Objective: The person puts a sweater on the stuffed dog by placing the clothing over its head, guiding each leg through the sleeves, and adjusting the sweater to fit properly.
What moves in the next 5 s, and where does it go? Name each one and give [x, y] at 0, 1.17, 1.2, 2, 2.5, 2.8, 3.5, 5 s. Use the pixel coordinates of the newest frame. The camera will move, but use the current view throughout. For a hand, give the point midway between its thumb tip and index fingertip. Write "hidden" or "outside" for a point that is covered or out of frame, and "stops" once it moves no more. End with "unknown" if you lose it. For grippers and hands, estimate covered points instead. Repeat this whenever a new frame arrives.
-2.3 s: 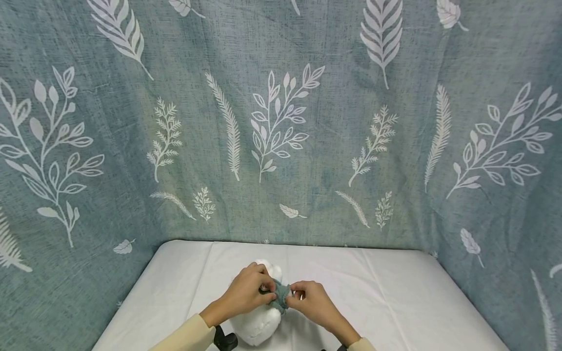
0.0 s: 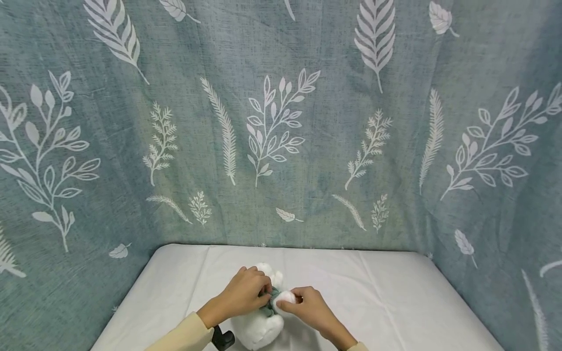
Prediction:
left hand: [276, 290] [279, 286] [279, 285] [270, 286] [267, 296] [271, 293] [266, 292] [266, 283]
right hand: [289, 300] [291, 301] [292, 301] [301, 310] [300, 296] [289, 296] [281, 299] [279, 287]

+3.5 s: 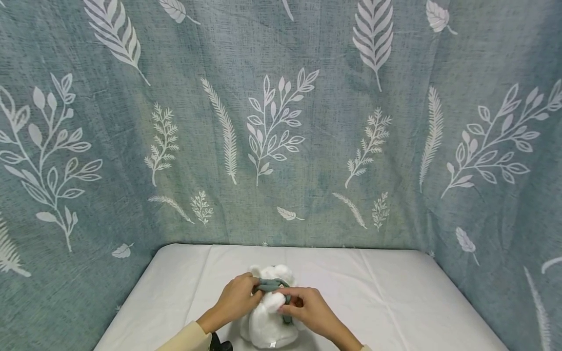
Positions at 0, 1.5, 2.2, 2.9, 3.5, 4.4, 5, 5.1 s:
small green sweater: [274, 287] [271, 290] [275, 292] [274, 295] [277, 293] [275, 297] stops
right hand: [282, 297] [280, 284] [280, 289] [286, 296] [282, 299] [288, 304] [280, 286] [280, 287]

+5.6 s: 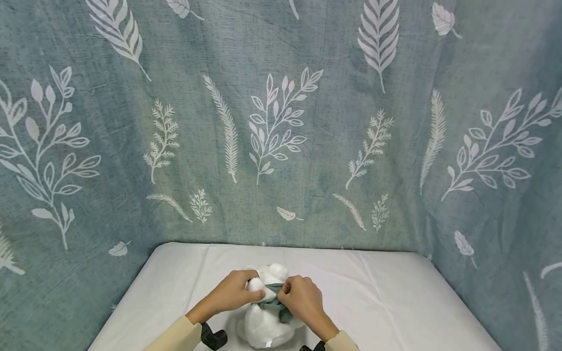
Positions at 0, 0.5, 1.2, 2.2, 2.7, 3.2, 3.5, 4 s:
white stuffed dog: [268, 309] [265, 308] [264, 309] [267, 305] [269, 307] [267, 307] [267, 307] [274, 281]
left hand: [269, 287] [268, 286] [269, 288] [261, 276] [265, 286] [263, 288] [266, 288] [275, 274]
right hand: [292, 292] [272, 297] [275, 298] [294, 279] [293, 287] [290, 298] [288, 297] [290, 277]

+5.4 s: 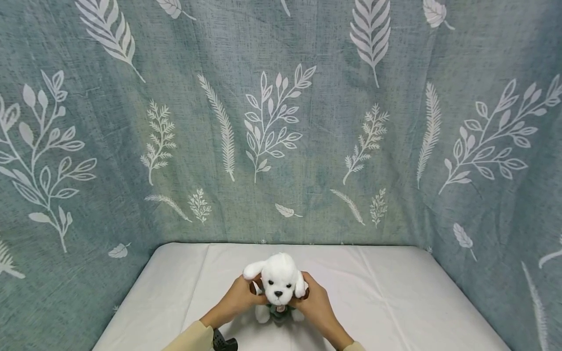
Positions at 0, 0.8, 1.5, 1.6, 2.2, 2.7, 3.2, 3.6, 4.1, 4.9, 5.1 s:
white stuffed dog: [279, 290] [280, 290] [283, 290] [283, 290] [278, 294] [278, 295] [278, 296] [271, 296] [266, 299] stops
small green sweater: [279, 311] [280, 308] [281, 308] [280, 308] [277, 310] [277, 312] [279, 313] [273, 304] [267, 307] [275, 305] [274, 305]
left hand: [280, 279] [280, 256] [296, 263] [295, 263] [288, 274] [293, 273] [290, 274] [281, 272] [275, 278] stops
right hand: [294, 281] [301, 288] [300, 291] [300, 291] [301, 290] [302, 291] [302, 291] [303, 288] [294, 286] [304, 303] [302, 297]

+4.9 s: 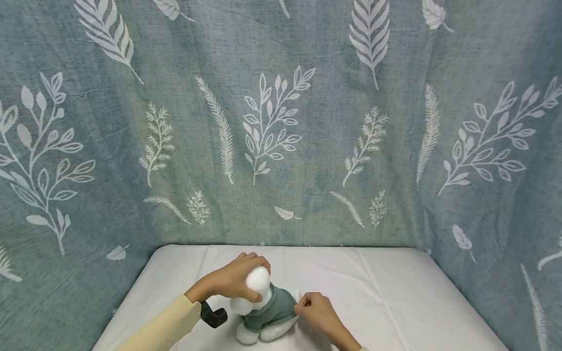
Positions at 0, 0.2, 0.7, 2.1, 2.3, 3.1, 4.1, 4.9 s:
left hand: [273, 282] [272, 283] [273, 285] [274, 285] [274, 284] [274, 283] [265, 252] [263, 280]
right hand: [304, 306] [301, 300] [290, 288] [295, 308] [295, 317] [294, 326] [281, 318] [270, 316]

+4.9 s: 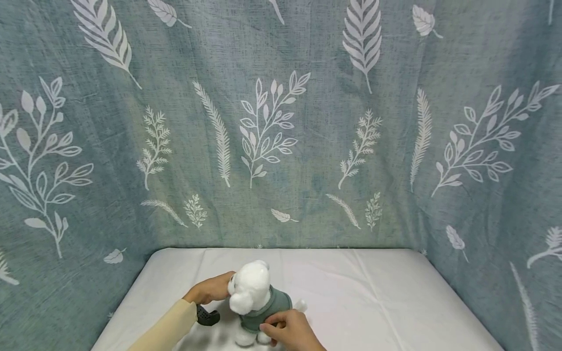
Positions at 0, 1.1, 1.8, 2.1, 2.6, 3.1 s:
white stuffed dog: [259, 303] [276, 289] [288, 290] stops
small green sweater: [271, 309] [276, 309] [287, 310] stops
left hand: [261, 283] [276, 281] [286, 280] stops
right hand: [269, 320] [294, 295] [304, 290] [304, 292] stops

